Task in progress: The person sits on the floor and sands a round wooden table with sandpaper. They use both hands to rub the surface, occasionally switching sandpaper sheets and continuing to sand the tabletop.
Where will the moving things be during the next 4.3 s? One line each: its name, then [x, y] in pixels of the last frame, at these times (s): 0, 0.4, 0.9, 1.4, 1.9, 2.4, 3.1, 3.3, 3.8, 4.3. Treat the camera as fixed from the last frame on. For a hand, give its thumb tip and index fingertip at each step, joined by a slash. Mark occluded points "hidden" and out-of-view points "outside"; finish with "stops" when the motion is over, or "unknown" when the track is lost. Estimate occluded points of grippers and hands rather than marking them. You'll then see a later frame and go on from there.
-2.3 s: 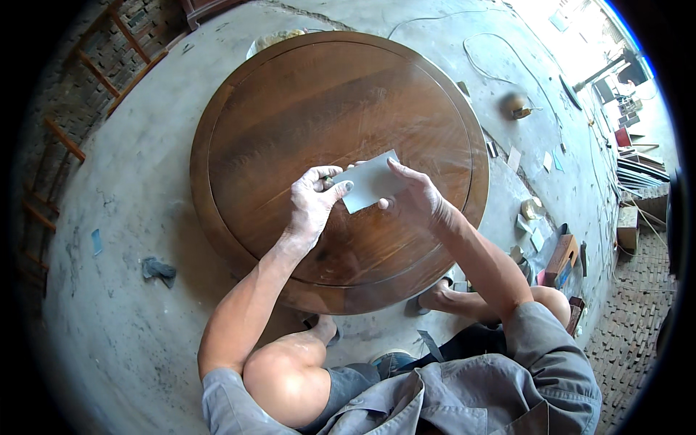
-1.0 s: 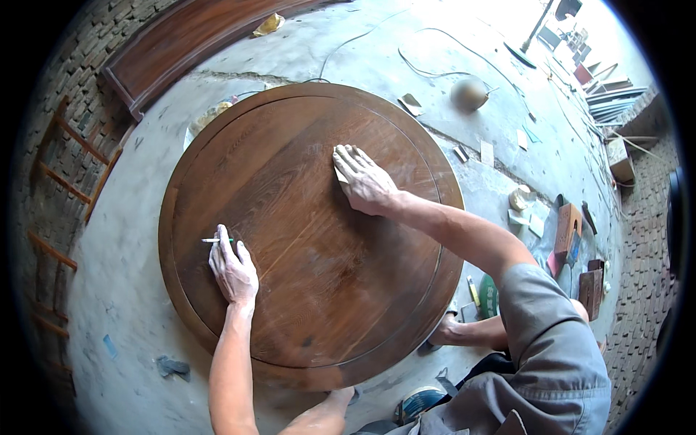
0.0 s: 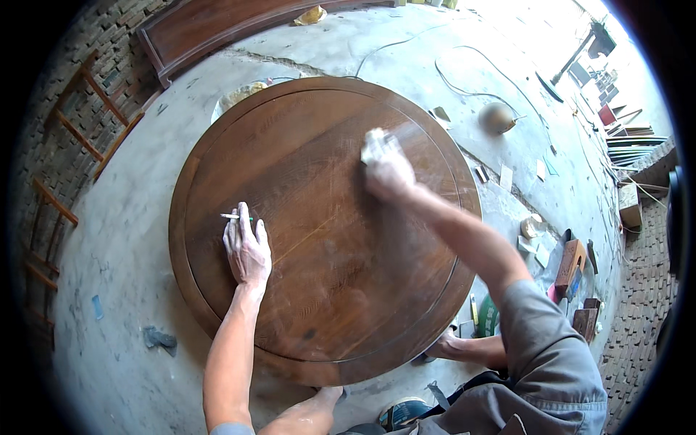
folded sandpaper sheet: [375, 146] [382, 140] [359, 160] [430, 133] [377, 171] [418, 138] [407, 154] [387, 172] [412, 160] [425, 152]
right hand: [378, 163]/[378, 140] [377, 159]/[376, 136] [363, 185]/[355, 156] [418, 146]/[425, 126] [372, 190]/[373, 166] [414, 159]/[410, 136] [404, 176]/[401, 150] [384, 195]/[384, 167] [412, 182]/[407, 155] [419, 173]/[421, 150]

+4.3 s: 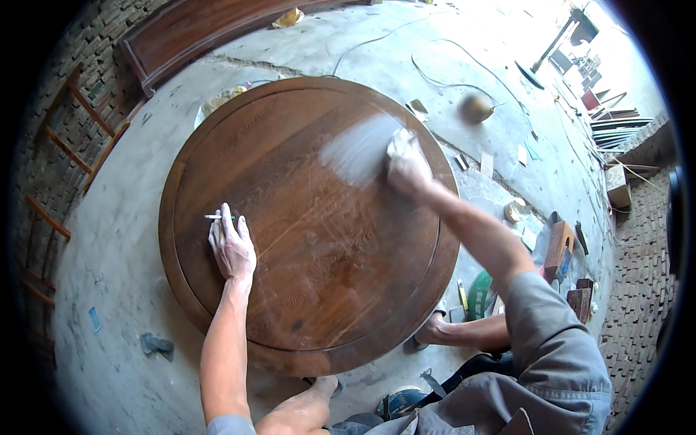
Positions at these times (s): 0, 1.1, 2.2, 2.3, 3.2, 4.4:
folded sandpaper sheet: [399, 144] [399, 141] [369, 180] [411, 145] [376, 192] [428, 168]
right hand: [394, 164]/[395, 141] [390, 154]/[398, 133] [371, 201]/[366, 172] [405, 164]/[404, 140] [376, 213]/[373, 179] [419, 187]/[421, 159]

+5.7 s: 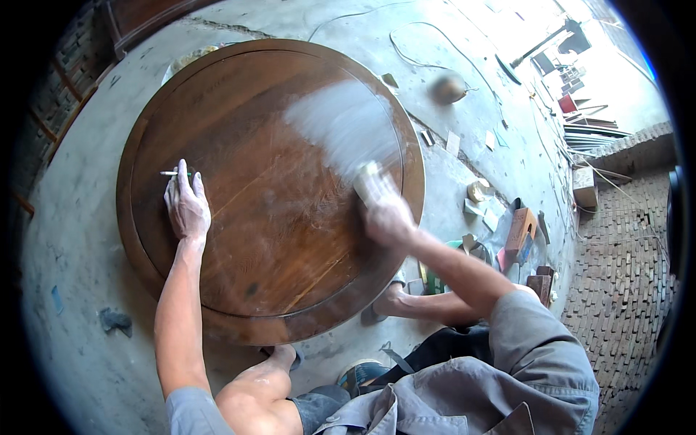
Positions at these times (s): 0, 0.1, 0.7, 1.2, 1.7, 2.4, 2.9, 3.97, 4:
folded sandpaper sheet: [368, 182] [406, 157] [383, 187] [388, 203] [392, 209] [378, 237] [386, 245] [396, 224] [386, 230]
white cigarette: [172, 173] [179, 167] [172, 173] [174, 168] [174, 167] [173, 166] [170, 212] [172, 235] [172, 236]
left hand: [196, 174]/[181, 158] [204, 170]/[190, 154] [196, 173]/[180, 157] [199, 171]/[185, 156] [199, 169]/[186, 154] [198, 167]/[185, 153] [199, 213]/[178, 196] [197, 236]/[178, 222] [198, 235]/[179, 221]
right hand: [367, 207]/[364, 173] [392, 175]/[402, 148] [380, 211]/[379, 179] [383, 227]/[381, 194] [389, 231]/[383, 201] [382, 262]/[369, 234] [389, 268]/[377, 237] [377, 261]/[369, 230] [376, 257]/[371, 225]

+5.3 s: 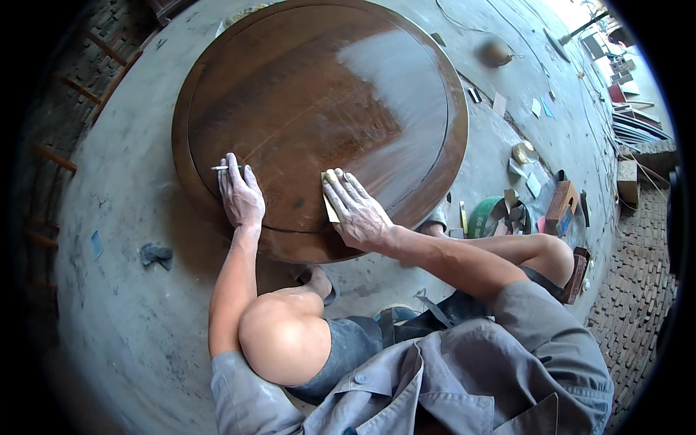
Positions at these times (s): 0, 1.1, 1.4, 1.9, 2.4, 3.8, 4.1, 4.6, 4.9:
folded sandpaper sheet: [332, 196] [338, 64] [272, 109] [274, 104] [300, 82] [361, 59] [290, 112] [332, 86] [278, 136]
white cigarette: [222, 167] [218, 180] [226, 171] [220, 177] [216, 182] [218, 176] [221, 176] [216, 180] [225, 171]
left hand: [246, 165]/[228, 153] [245, 178]/[224, 163] [254, 171]/[233, 156] [249, 176]/[227, 161] [245, 181]/[223, 167] [248, 174]/[225, 160] [249, 175]/[229, 160] [245, 179]/[223, 164] [253, 172]/[232, 156]
right hand: [336, 218]/[327, 184] [341, 81]/[330, 58] [279, 126]/[269, 101] [287, 120]/[272, 99] [309, 102]/[296, 83] [360, 76]/[355, 52] [302, 131]/[284, 111] [338, 104]/[323, 79] [290, 157]/[275, 130]

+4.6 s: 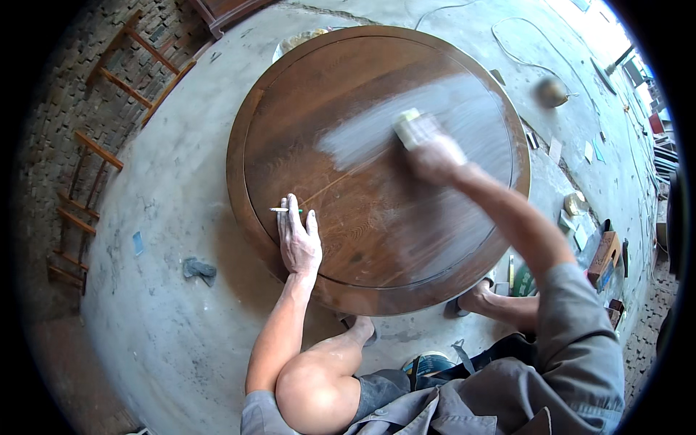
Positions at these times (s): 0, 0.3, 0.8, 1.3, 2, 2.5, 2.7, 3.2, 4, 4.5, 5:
folded sandpaper sheet: [410, 128] [351, 175] [378, 161] [439, 126] [361, 190] [405, 163] [408, 166] [370, 199] [383, 199] [381, 212] [425, 189]
right hand: [414, 149]/[401, 120] [360, 199]/[348, 168] [389, 182]/[372, 153] [440, 145]/[432, 114] [375, 211]/[358, 181] [414, 183]/[403, 152] [408, 192]/[403, 157] [378, 224]/[369, 189] [388, 224]/[382, 190] [394, 237]/[381, 205] [436, 211]/[422, 180]

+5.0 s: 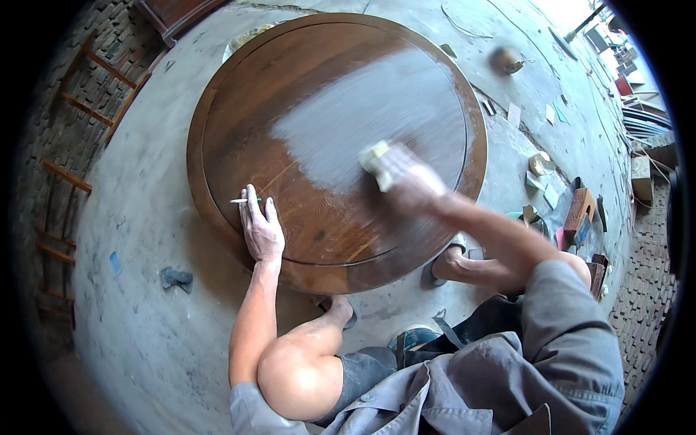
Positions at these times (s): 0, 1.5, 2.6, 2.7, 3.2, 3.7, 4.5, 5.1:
folded sandpaper sheet: [377, 164] [357, 216] [348, 219] [378, 194] [431, 169] [429, 200] [398, 237] [406, 226]
right hand: [391, 184]/[373, 155] [369, 236]/[354, 207] [355, 241]/[342, 210] [390, 215]/[371, 190] [433, 187]/[421, 164] [434, 222]/[416, 196] [411, 258]/[392, 227] [422, 242]/[400, 217]

